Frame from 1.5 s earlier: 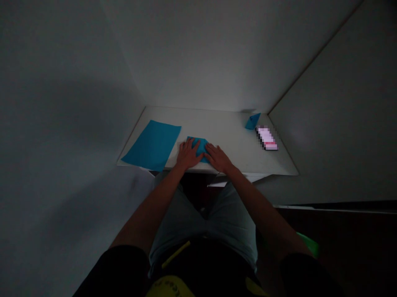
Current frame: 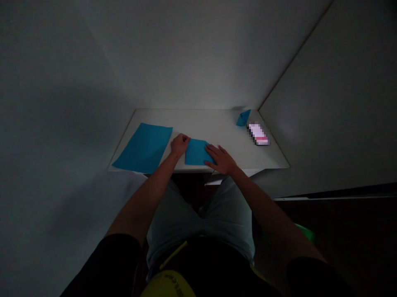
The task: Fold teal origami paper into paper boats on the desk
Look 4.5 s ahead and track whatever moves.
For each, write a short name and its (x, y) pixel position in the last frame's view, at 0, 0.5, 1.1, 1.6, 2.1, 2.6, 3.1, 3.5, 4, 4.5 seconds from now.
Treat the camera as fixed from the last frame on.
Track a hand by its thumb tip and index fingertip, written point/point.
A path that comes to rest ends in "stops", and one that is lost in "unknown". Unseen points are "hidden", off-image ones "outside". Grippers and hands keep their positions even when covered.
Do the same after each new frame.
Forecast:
teal origami paper: (198, 153) (206, 155) (206, 155) (205, 155) (208, 159) (209, 160) (209, 157) (209, 161) (208, 156) (203, 156)
left hand: (189, 138)/(189, 139) (208, 158)/(208, 151) (209, 164)/(208, 152) (208, 165)/(205, 151) (205, 170)/(204, 156) (198, 159)/(199, 156) (211, 172)/(212, 159) (198, 171)/(200, 157) (193, 158)/(190, 161) (187, 153)/(185, 147)
right hand: (205, 163)/(204, 148) (205, 163)/(205, 146) (205, 154)/(202, 143) (203, 153)/(201, 141) (216, 171)/(216, 156) (219, 160)/(217, 155) (215, 165)/(210, 158) (220, 173)/(219, 158) (224, 158)/(224, 159) (218, 151)/(218, 145)

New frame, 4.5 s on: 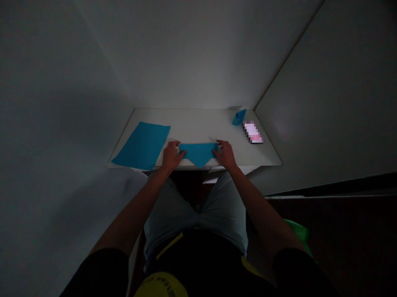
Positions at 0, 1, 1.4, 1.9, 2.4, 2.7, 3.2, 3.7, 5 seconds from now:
teal origami paper: (199, 153) (201, 162) (201, 160) (201, 158) (201, 157) (201, 159) (201, 154) (201, 148) (200, 153)
left hand: (184, 151)/(182, 145) (185, 162)/(186, 161) (186, 161)/(183, 149) (186, 159)/(184, 150) (185, 155)/(185, 152) (184, 154)/(183, 153) (184, 149)/(181, 148) (185, 146)/(182, 147) (188, 150)/(186, 146)
right hand: (214, 149)/(214, 142) (217, 162)/(214, 161) (212, 157)/(212, 148) (213, 157)/(210, 147) (213, 157)/(212, 149) (215, 154)/(216, 153) (215, 148)/(217, 147) (214, 144)/(218, 145) (213, 148)/(212, 145)

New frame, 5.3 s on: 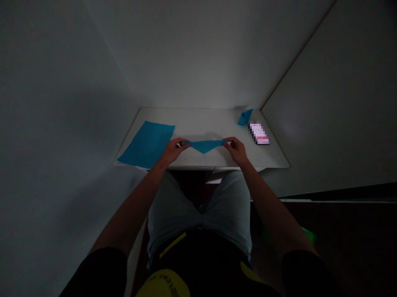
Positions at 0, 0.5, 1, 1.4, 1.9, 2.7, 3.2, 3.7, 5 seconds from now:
teal origami paper: (203, 146) (203, 152) (203, 152) (205, 153) (205, 157) stops
left hand: (189, 145)/(189, 143) (187, 158)/(192, 155) (189, 155)/(187, 151) (193, 158)/(191, 157) (196, 167)/(194, 162) (205, 165)/(206, 156) stops
right hand: (222, 142)/(223, 140) (222, 154)/(219, 153) (218, 154)/(220, 150) (217, 158)/(220, 156) (218, 166)/(217, 160) (217, 164)/(216, 157) (215, 164)/(216, 157) (213, 162)/(216, 156) (212, 161)/(217, 157)

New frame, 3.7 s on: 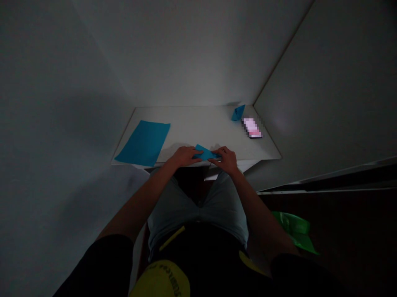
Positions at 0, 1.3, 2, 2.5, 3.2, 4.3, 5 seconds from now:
teal origami paper: (203, 153) (204, 153) (204, 154) (204, 153) (205, 152) (193, 144) (192, 147)
left hand: (201, 160)/(203, 153) (199, 162)/(203, 152) (199, 161)/(203, 153) (199, 160)/(203, 153) (199, 159)/(203, 153) (198, 147)/(197, 137) (197, 155)/(188, 140)
right hand: (209, 158)/(212, 152) (208, 157)/(212, 153) (207, 157)/(213, 153) (207, 156)/(212, 152) (207, 157)/(212, 147) (207, 145)/(209, 138) (195, 147)/(196, 145)

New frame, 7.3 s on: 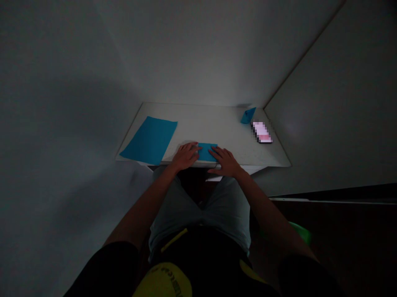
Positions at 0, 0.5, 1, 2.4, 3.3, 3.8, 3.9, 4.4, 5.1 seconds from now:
teal origami paper: (206, 152) (207, 154) (205, 157) (204, 157) (208, 152) (208, 141) (211, 140) (210, 142) (207, 145)
left hand: (198, 156)/(202, 148) (201, 164)/(203, 155) (200, 154)/(199, 154) (193, 158)/(202, 152) (199, 146)/(201, 147) (202, 147)/(199, 146) (204, 148)/(200, 147) (209, 153)/(204, 153) (207, 153)/(207, 138)
right hand: (207, 170)/(208, 150) (210, 167)/(211, 152) (213, 155)/(214, 157) (204, 173)/(207, 149) (219, 146)/(215, 148) (218, 142)/(220, 139) (214, 144)/(217, 140) (208, 148)/(209, 141) (208, 149)/(207, 142)

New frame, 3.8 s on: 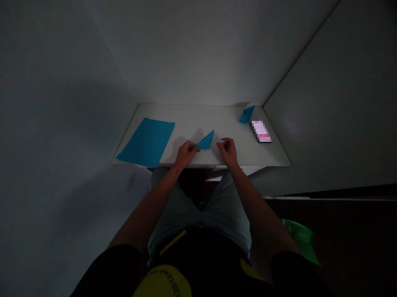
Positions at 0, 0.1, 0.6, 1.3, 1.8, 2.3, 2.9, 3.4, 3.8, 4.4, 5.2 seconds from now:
teal origami paper: (207, 142) (209, 141) (208, 143) (206, 146) (203, 150) (206, 148) (205, 154) (206, 142) (204, 144) (203, 145) (239, 123)
left hand: (200, 148)/(197, 147) (202, 149)/(198, 148) (207, 154)/(202, 154) (205, 154)/(205, 139) (198, 147)/(204, 142) (206, 151)/(199, 140) (202, 145)/(203, 148) (188, 137)/(191, 138) (202, 147)/(197, 143) (191, 137)/(192, 145) (190, 136)/(194, 138)
right hand: (216, 143)/(218, 139) (212, 144)/(215, 140) (206, 149)/(207, 141) (206, 149)/(205, 143) (210, 149)/(207, 140) (213, 147)/(212, 146) (207, 147)/(208, 149) (221, 139)/(222, 143) (219, 142)/(221, 143) (217, 143)/(216, 151) (243, 135)/(242, 133)

